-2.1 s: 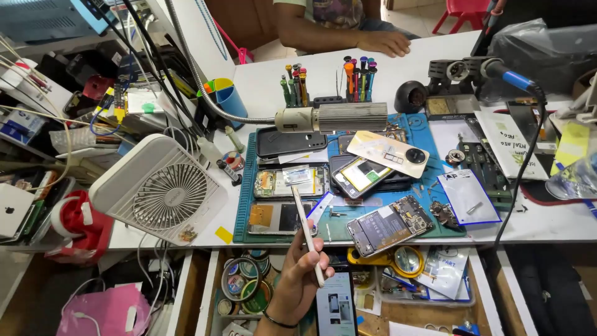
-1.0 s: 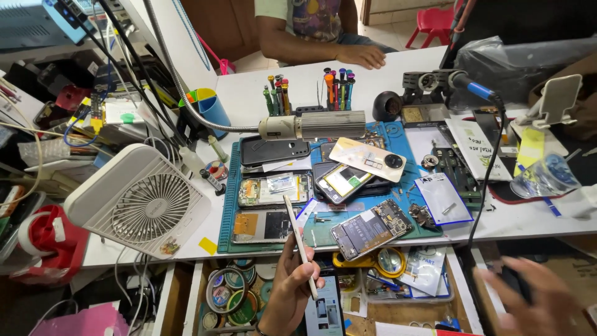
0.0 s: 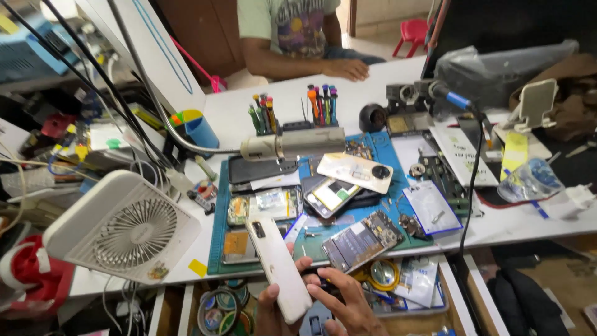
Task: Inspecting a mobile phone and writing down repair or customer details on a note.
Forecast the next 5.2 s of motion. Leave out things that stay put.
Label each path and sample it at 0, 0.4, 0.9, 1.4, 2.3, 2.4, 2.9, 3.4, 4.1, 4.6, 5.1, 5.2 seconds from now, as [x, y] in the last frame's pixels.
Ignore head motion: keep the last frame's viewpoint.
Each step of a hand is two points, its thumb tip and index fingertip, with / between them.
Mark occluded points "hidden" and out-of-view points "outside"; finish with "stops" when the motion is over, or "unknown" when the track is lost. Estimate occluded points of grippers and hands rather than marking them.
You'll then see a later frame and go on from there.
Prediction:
white smartphone: [279, 269] [282, 274] [286, 272] [293, 271] [287, 275] [284, 274] [283, 274] [284, 275] hidden hidden [276, 270] [276, 271]
left hand: [275, 286]/[291, 250] [280, 289]/[294, 250] [296, 293]/[289, 249] [304, 291]/[299, 256] [277, 290]/[301, 256] stops
right hand: [326, 320]/[311, 289] [336, 321]/[312, 297] [335, 318]/[312, 293] [324, 304]/[310, 283] [320, 282]/[300, 271] [316, 285]/[295, 274] [315, 287]/[292, 274] [314, 293]/[293, 277] unknown

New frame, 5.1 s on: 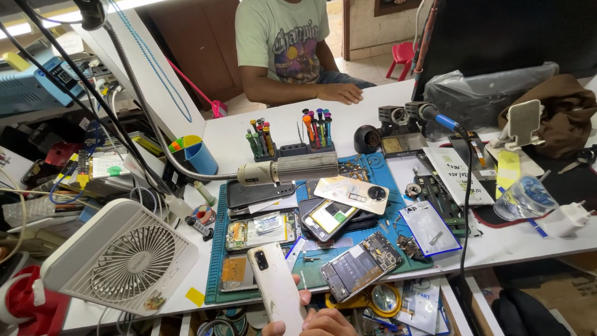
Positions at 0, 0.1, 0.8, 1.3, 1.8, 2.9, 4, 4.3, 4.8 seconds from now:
white smartphone: [277, 291] [277, 292] [277, 293] [277, 296] [269, 294] [270, 293] [266, 285] stops
small pink spiral notebook: hidden hidden hidden hidden hidden [501, 307] [501, 307] [501, 307] [518, 328]
left hand: [279, 322]/[298, 281] [280, 322]/[298, 281] [273, 316]/[296, 281] [270, 311]/[292, 278] [269, 308]/[281, 273] stops
right hand: [298, 328]/outside [294, 330]/outside outside outside/[312, 329] outside/[552, 322] outside [586, 287]/[580, 274] [497, 294]/[504, 277] outside/[513, 322]

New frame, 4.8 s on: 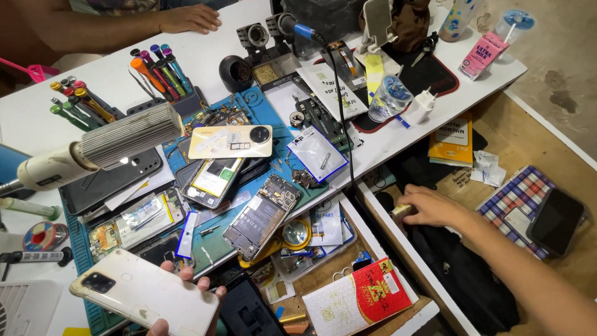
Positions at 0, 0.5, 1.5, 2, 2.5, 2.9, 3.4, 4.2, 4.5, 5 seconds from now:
white smartphone: [145, 294] [146, 298] [138, 307] [133, 317] [129, 311] [129, 299] [118, 292] outside outside outside
yellow sticker label sheet: [375, 75] [375, 75] [375, 75] [375, 75] [375, 75] [375, 75] [369, 76] hidden hidden [285, 269]
black zippered pouch: [462, 271] [478, 256] [574, 182] [485, 198] [447, 195] stops
small pink spiral notebook: [402, 211] [451, 192] [409, 195] stops
left hand: [158, 323]/[168, 267] [159, 324]/[169, 266] [155, 331]/[163, 273] [157, 334]/[162, 275] [151, 331]/[156, 275] [128, 312]/[158, 272] [125, 299]/[156, 268] outside/[118, 283] outside/[93, 296] outside
right hand: [406, 221]/[398, 207] [465, 196]/[457, 186] [573, 142]/[561, 88] [435, 164]/[430, 151] [411, 156]/[420, 154] [448, 65]/[437, 66] [379, 65]/[356, 70] unknown

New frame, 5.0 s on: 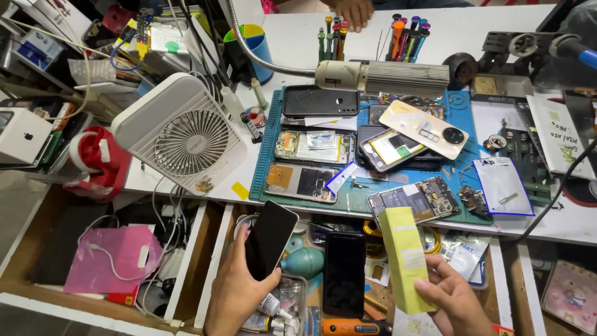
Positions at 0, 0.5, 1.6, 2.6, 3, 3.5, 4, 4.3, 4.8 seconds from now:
white smartphone: [269, 240] [272, 251] [280, 249] stops
yellow sticker label sheet: [407, 259] [406, 241] [414, 231] [425, 236] stops
left hand: [277, 270]/[244, 222] [263, 279]/[255, 231] [401, 224]/[400, 217] [404, 233]/[406, 228] [405, 232]/[405, 229] [405, 232]/[406, 228] [408, 234]/[404, 233] [404, 235]/[408, 232] [408, 234]/[400, 240]
right hand: [420, 282]/[417, 254] [415, 263]/[405, 237] [420, 239]/[408, 221] [407, 241]/[403, 231] stops

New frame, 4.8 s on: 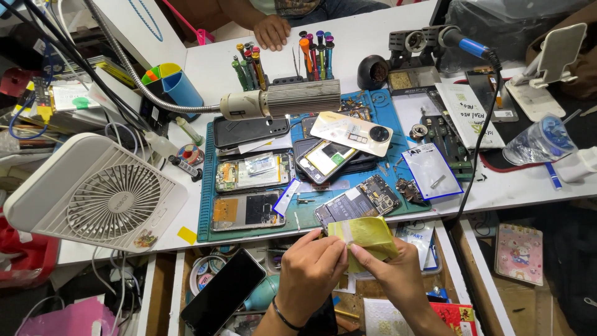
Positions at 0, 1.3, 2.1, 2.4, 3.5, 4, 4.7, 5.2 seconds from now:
white smartphone: [224, 293] [224, 293] [224, 293] [224, 293] [226, 295] [226, 291] [327, 236] [351, 268]
yellow sticker label sheet: [364, 241] [364, 240] [370, 239] [372, 240] [398, 273] [400, 271] [409, 268] [409, 268]
left hand: [346, 244]/[340, 252] [345, 243]/[337, 257] [346, 250]/[346, 239] [350, 247]/[349, 240] [228, 295]/[228, 299] [227, 292]/[225, 298] [329, 258]/[325, 258] [331, 272]/[329, 267]
right hand: [354, 250]/[352, 238] [354, 251]/[350, 240] [358, 244]/[355, 232] [357, 245]/[352, 234] [399, 267]/[407, 255] [419, 249]/[443, 243] [370, 236]/[318, 215] [375, 223]/[318, 238]

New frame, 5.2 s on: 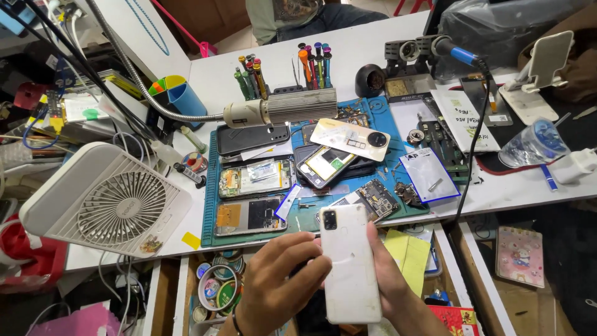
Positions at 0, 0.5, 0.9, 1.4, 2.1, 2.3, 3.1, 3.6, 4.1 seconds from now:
left hand: [328, 267]/[326, 261] [330, 282]/[329, 259] [328, 264]/[329, 257] [336, 267]/[333, 258] [335, 307]/[342, 248] [336, 302]/[344, 250] [346, 258]/[349, 250] [345, 260]/[345, 256] [346, 261]/[346, 258]
right hand: [372, 223]/[318, 238] [357, 252]/[329, 245] [348, 257]/[333, 243] [350, 249]/[338, 241] [354, 244]/[337, 238] [355, 245]/[334, 238] [369, 241]/[337, 237] [368, 243]/[336, 241] [368, 243]/[336, 245]

